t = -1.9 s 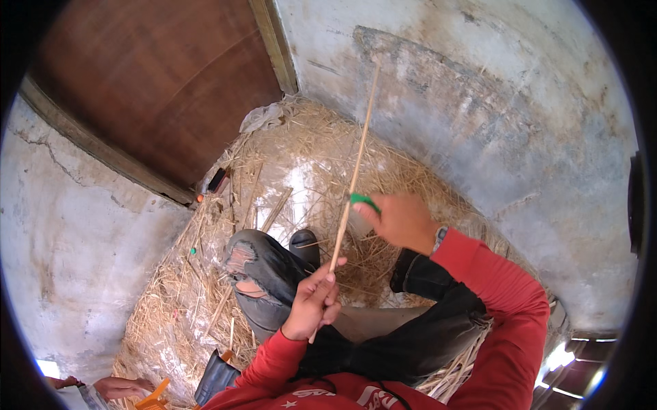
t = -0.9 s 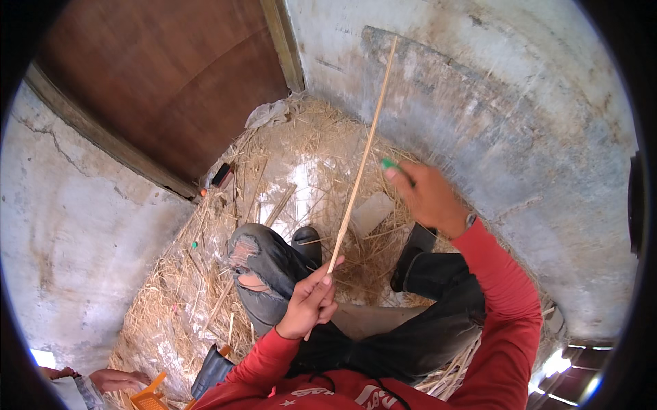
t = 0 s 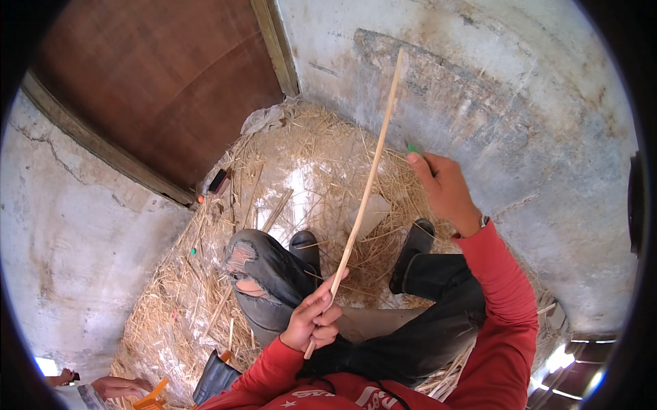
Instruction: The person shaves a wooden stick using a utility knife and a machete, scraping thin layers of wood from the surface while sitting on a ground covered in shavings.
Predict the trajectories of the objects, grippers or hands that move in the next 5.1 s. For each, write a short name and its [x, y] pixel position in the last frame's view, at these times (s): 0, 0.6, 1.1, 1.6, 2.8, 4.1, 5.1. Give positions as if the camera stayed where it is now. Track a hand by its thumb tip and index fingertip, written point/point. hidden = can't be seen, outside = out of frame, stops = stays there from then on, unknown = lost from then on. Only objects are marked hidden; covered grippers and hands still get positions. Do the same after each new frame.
thin wooden stick: [365, 200] [375, 187] [353, 176] [378, 217] [372, 258] [378, 293] [372, 295]
green utility knife: [416, 153] [390, 189] [362, 226] [449, 118] [499, 133] [423, 284] [387, 290]
left hand: [327, 295]/[343, 272] [350, 268]/[361, 250] [339, 249]/[341, 226] [333, 311]/[344, 291] [289, 352]/[301, 334] [327, 333]/[329, 324] [367, 302]/[358, 304]
right hand: [411, 158]/[419, 174] [368, 205]/[373, 202] [354, 236]/[378, 237] [443, 123]/[450, 141] [498, 129]/[497, 147] [420, 286]/[420, 287] [385, 295]/[390, 298]

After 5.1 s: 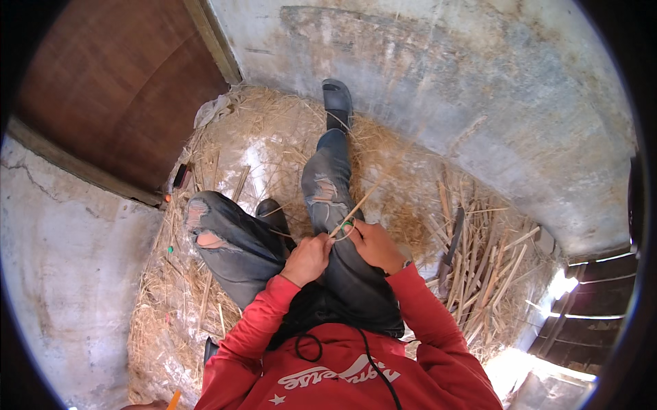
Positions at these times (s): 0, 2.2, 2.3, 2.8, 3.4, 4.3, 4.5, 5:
thin wooden stick: [335, 233] [352, 220] [347, 225] [330, 246] [333, 243] [315, 260] [330, 247] [338, 239]
green utility knife: [349, 224] [356, 232] [355, 231] [363, 218] [393, 210] [441, 173] [409, 190] [379, 203]
left hand: [332, 240]/[324, 246] [332, 246]/[331, 244] [331, 247]/[330, 245] [273, 313]/[271, 303] [277, 310]/[276, 303] [249, 327]/[249, 319] [268, 315]/[266, 305] [288, 298]/[287, 288]
right hand: [348, 228]/[354, 233] [351, 235]/[365, 235] [351, 235]/[364, 235] [360, 220]/[370, 221] [391, 210]/[398, 215] [436, 174]/[435, 180] [414, 187]/[407, 197] [376, 201]/[380, 215]

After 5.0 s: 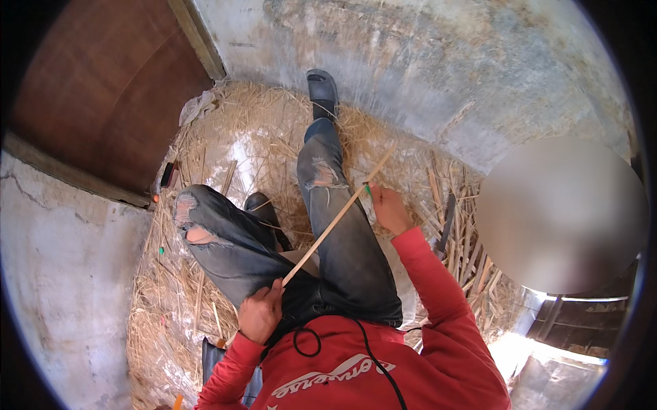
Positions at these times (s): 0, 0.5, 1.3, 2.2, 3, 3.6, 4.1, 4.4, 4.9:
thin wooden stick: [328, 230] [344, 209] [345, 202] [361, 192] [364, 176] [351, 186] [348, 195] [331, 231] [315, 244]
green utility knife: [369, 191] [353, 219] [343, 221] [365, 210] [368, 222] [362, 217] [344, 224] [349, 217] [395, 192]
left hand: [281, 293]/[279, 282] [321, 243]/[318, 238] [330, 230]/[325, 233] [331, 238]/[326, 225] [338, 237]/[337, 223] [333, 233]/[336, 230] [331, 234]/[332, 232] [314, 266]/[314, 265] [272, 307]/[275, 303]
right hand: [366, 188]/[370, 203] [358, 205]/[361, 221] [345, 212]/[351, 224] [347, 220]/[352, 221] [348, 226]/[352, 221] [357, 218]/[364, 222] [341, 229]/[358, 234] [346, 220]/[360, 229] [392, 194]/[393, 207]

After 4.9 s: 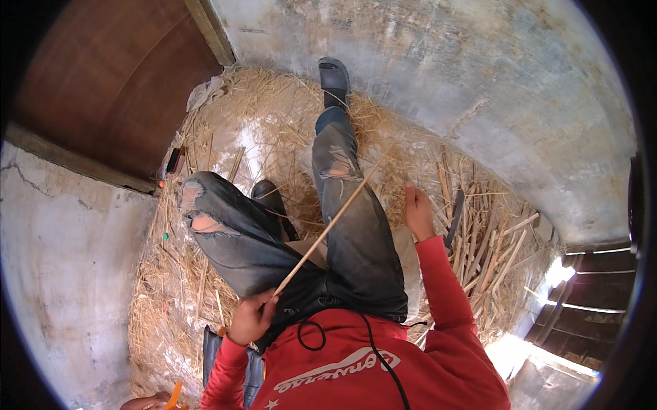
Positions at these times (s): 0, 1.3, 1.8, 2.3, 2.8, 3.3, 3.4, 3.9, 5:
thin wooden stick: [323, 235] [316, 254] [327, 160] [334, 59] [329, 64] [352, 112] [360, 117] [328, 101] [360, 115]
green utility knife: [408, 186] hidden [413, 141] [363, 10] [345, 95] [391, 57] [411, 52] [435, 69] [453, 82]
left hand: [278, 298]/[280, 293] [244, 328]/[244, 320] [283, 292]/[287, 277] [303, 207]/[306, 167] [319, 130]/[318, 110] [321, 168]/[326, 151] [321, 183]/[327, 164] [298, 173]/[303, 152] [318, 187]/[323, 166]
right hand: [404, 187]/[404, 201] [413, 173]/[413, 188] [394, 139]/[381, 141] [318, 13]/[320, 43] [334, 99]/[352, 105] [387, 60]/[395, 77] [411, 52]/[418, 72] [430, 53]/[424, 73] [447, 59]/[433, 75]

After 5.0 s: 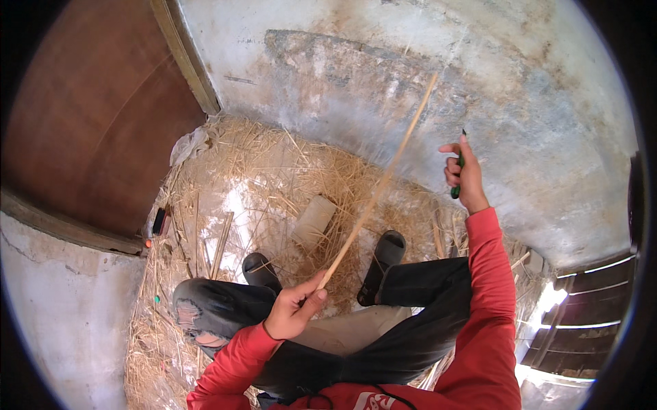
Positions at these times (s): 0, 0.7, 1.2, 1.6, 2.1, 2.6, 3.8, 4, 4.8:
thin wooden stick: [364, 215] [384, 190] [389, 193] [399, 197] [398, 197] [396, 198] [396, 197] [395, 191] [336, 184]
green utility knife: [460, 164] [422, 163] [427, 165] [441, 170] [438, 171] [436, 171] [435, 171] [431, 169] [340, 219]
left hand: [324, 297]/[327, 272] outside outside outside unknown
right hand: [456, 139]/[439, 155] [402, 151]/[394, 173] [411, 153]/[402, 173] [420, 154]/[410, 175] unknown

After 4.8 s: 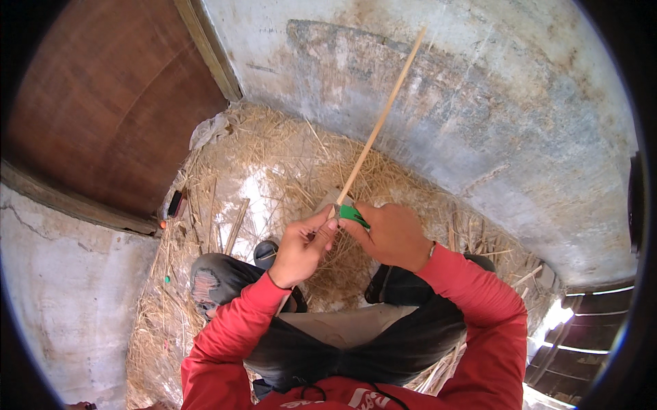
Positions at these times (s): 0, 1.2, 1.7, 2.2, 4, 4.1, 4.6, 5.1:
thin wooden stick: [351, 179] [351, 239] [298, 190] [370, 139] [339, 175] [338, 172] [348, 183] [327, 187]
green utility knife: [353, 215] [421, 158] [461, 145] [392, 129] hidden [467, 141] [357, 190] [331, 221]
left hand: [335, 225]/[340, 209] [313, 292]/[323, 280] [275, 281]/[299, 271] [335, 211]/[357, 186] [292, 260]/[312, 234] [297, 249]/[319, 226] [320, 241]/[340, 221] [308, 232]/[322, 210]
right hand: [349, 218]/[363, 213] [421, 158]/[425, 177] [447, 132]/[433, 143] [360, 136]/[354, 146] [475, 121]/[466, 140] [450, 129]/[441, 145] [335, 198]/[340, 213] [325, 230]/[343, 227]

